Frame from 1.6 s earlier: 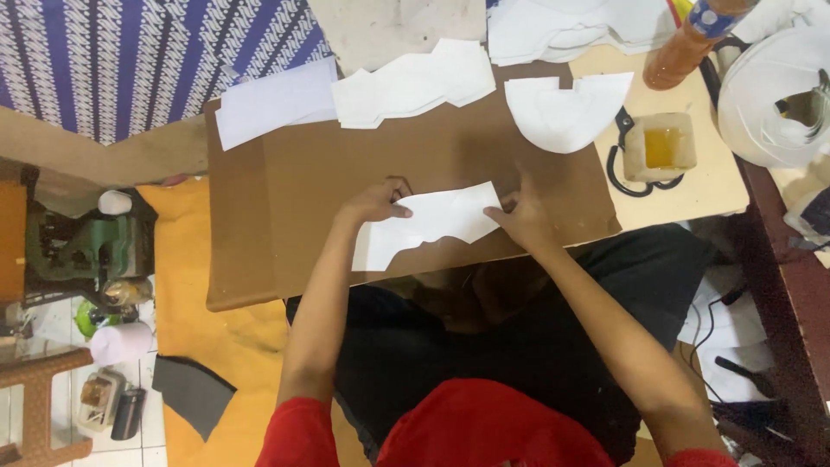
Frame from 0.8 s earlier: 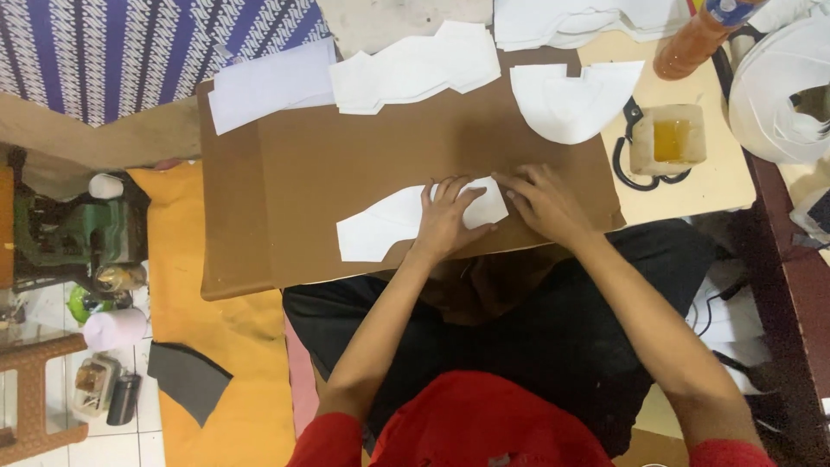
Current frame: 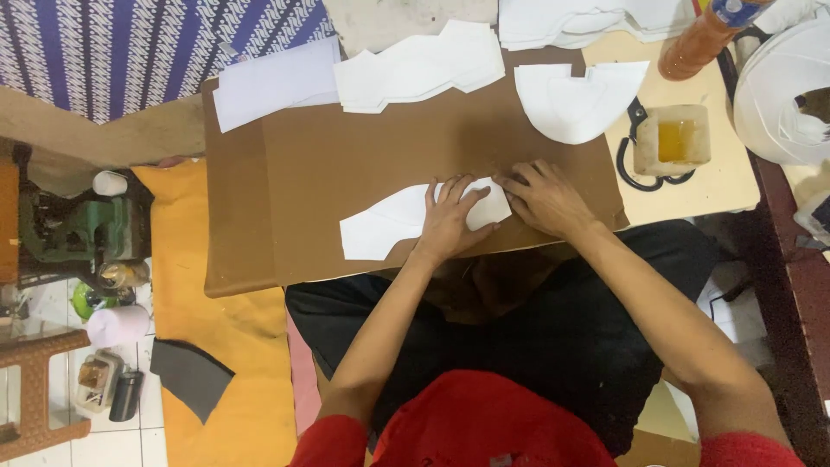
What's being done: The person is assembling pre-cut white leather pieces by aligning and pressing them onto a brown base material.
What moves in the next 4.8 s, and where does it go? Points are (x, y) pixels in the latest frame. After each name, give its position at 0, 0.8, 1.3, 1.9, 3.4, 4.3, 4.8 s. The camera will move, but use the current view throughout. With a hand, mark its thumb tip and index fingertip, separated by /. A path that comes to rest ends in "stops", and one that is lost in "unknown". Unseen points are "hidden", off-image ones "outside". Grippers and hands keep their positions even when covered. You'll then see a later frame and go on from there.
long white notched leather piece: (418, 217) (420, 216) (413, 210) (427, 211) (423, 103) (417, 62) (417, 62)
left hand: (495, 227)/(489, 191) (494, 227)/(489, 191) (462, 193)/(463, 171) (420, 201)/(417, 197) (370, 121)/(354, 124) (434, 177)/(427, 145) (477, 230)/(476, 182)
right hand: (510, 195)/(502, 184) (524, 229)/(511, 217) (528, 233)/(521, 220) (480, 206)/(488, 155) (478, 91)/(503, 43) (545, 114)/(569, 70) (630, 155)/(660, 130)

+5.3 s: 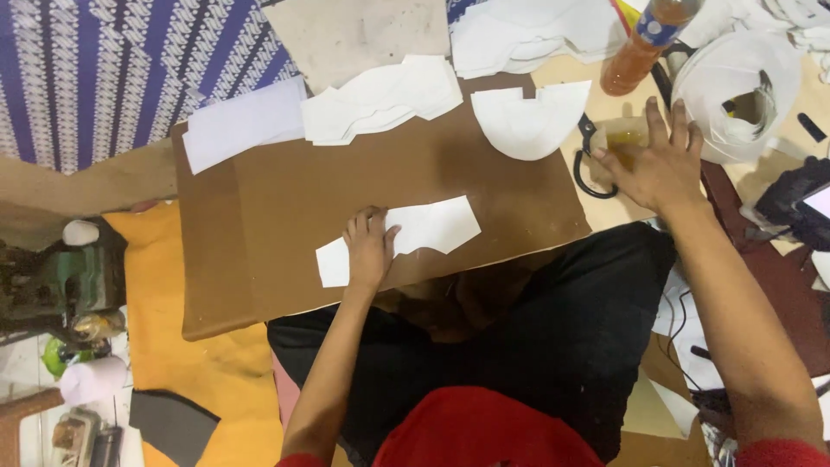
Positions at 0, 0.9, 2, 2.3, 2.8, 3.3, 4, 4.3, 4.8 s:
left hand: (396, 225)/(386, 212) (442, 221)/(436, 204) (467, 239)/(457, 202) (467, 239)/(457, 203) (439, 224)/(457, 205) (432, 213)/(425, 199) (349, 217)/(335, 218) (360, 241)/(351, 247) (457, 230)/(459, 217)
right hand: (594, 150)/(607, 150) (621, 168)/(637, 165) (479, 214)/(470, 207) (484, 225)/(473, 219) (491, 244)/(477, 236) (505, 235)/(504, 201) (470, 217)/(499, 169) (465, 211)/(484, 164) (485, 210)/(479, 198)

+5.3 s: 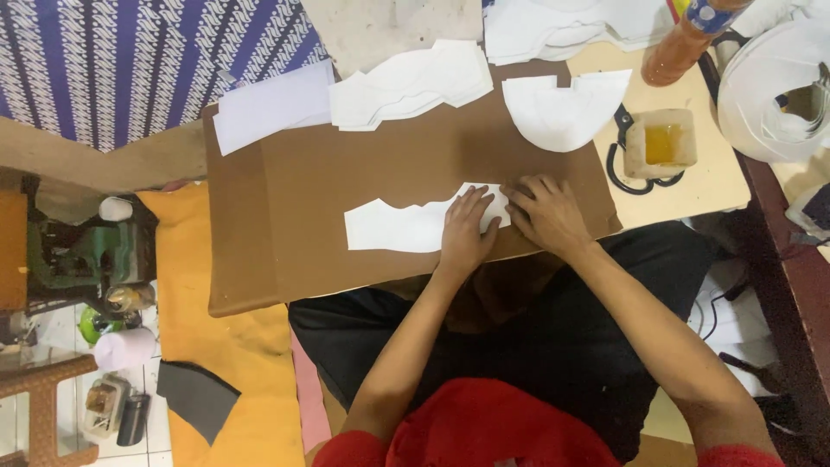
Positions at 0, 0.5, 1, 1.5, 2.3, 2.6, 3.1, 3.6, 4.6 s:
long white notched leather piece: (427, 226) (426, 225) (424, 221) (423, 224) (417, 207) (423, 176) (397, 71) (398, 76) (409, 79)
stack of white semicircular leather pieces: (565, 114) (565, 114) (565, 114) (565, 114) (565, 114) (565, 114) (565, 114) (565, 114) (536, 94)
left hand: (499, 218)/(493, 196) (498, 218)/(495, 194) (448, 215)/(456, 199) (390, 238)/(395, 244) (405, 219)/(393, 232) (399, 195)/(392, 196) (376, 101)/(369, 106) (375, 104)/(390, 130) (525, 122)/(503, 109)
right hand: (508, 208)/(508, 196) (512, 228)/(510, 218) (515, 231)/(525, 215) (456, 242)/(448, 214) (455, 238)/(486, 197) (464, 175)/(528, 150) (444, 79)/(495, 21) (453, 91)/(498, 39) (590, 108)/(632, 100)

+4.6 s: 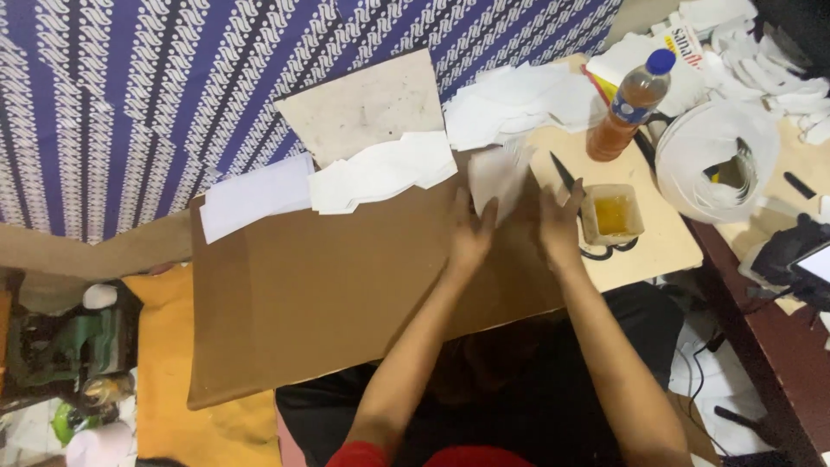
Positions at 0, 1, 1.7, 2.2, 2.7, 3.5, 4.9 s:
stack of white semicircular leather pieces: (499, 179) (462, 263) (478, 208) (455, 229) (466, 241) (536, 222) (523, 221)
left hand: (492, 204)/(471, 193) (458, 243)/(451, 250) (473, 203)/(451, 190) (444, 227)/(415, 219) (455, 239)/(439, 224) (522, 216)/(497, 200) (436, 272)/(433, 260)
right hand: (549, 190)/(586, 179) (482, 289)/(513, 235) (566, 238)/(590, 215) (577, 220)/(602, 210) (611, 210)/(617, 207) (617, 227)/(626, 223) (627, 232)/(652, 221)

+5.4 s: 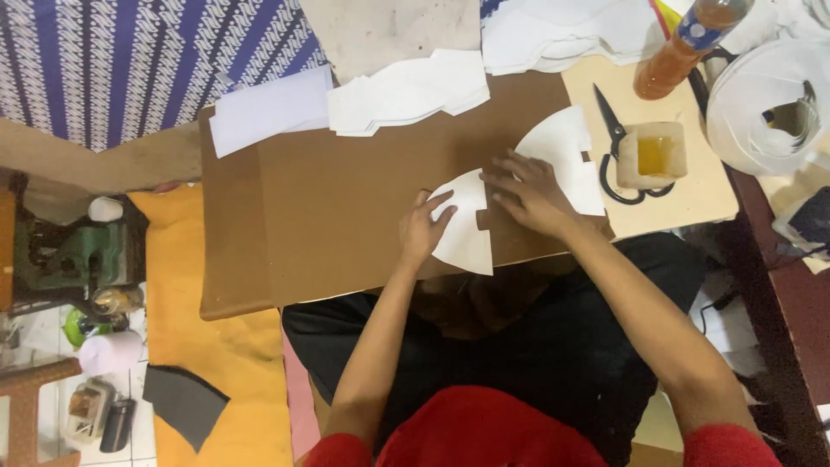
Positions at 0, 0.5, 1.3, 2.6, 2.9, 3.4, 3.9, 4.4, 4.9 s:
single white semicircular leather piece: (459, 223) (459, 224) (460, 222) (460, 222) (460, 222) (452, 201) (454, 193) stops
left hand: (455, 208)/(453, 194) (452, 208)/(453, 193) (453, 207)/(453, 193) (455, 236)/(417, 181) (448, 234)/(434, 199) (434, 205)/(434, 194) (462, 216)/(441, 184) (465, 223)/(450, 196) (465, 222)/(450, 196)
right hand: (495, 196)/(485, 182) (490, 186)/(481, 175) (501, 219)/(490, 207) (630, 159)/(650, 156) (643, 148)/(646, 158) (660, 182)/(669, 178) (672, 188)/(691, 194) (500, 222)/(490, 212) (494, 220)/(483, 209)

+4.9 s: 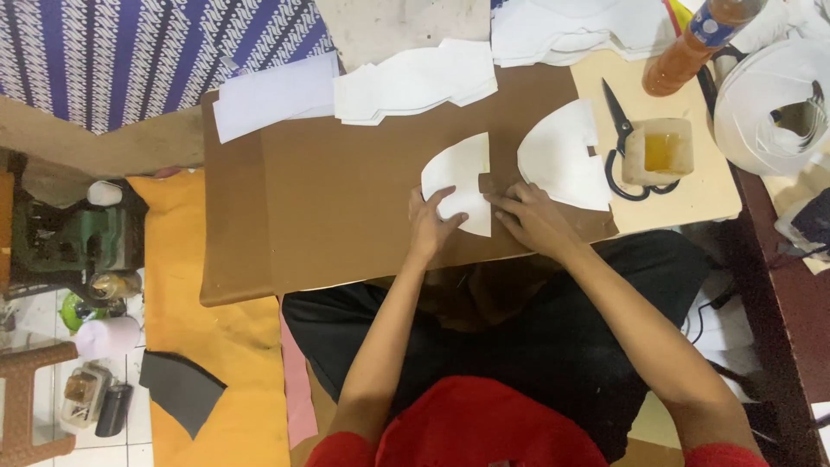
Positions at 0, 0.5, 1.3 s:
right hand: (497, 213)/(486, 202) (502, 239)/(490, 225) (491, 222)/(493, 206)

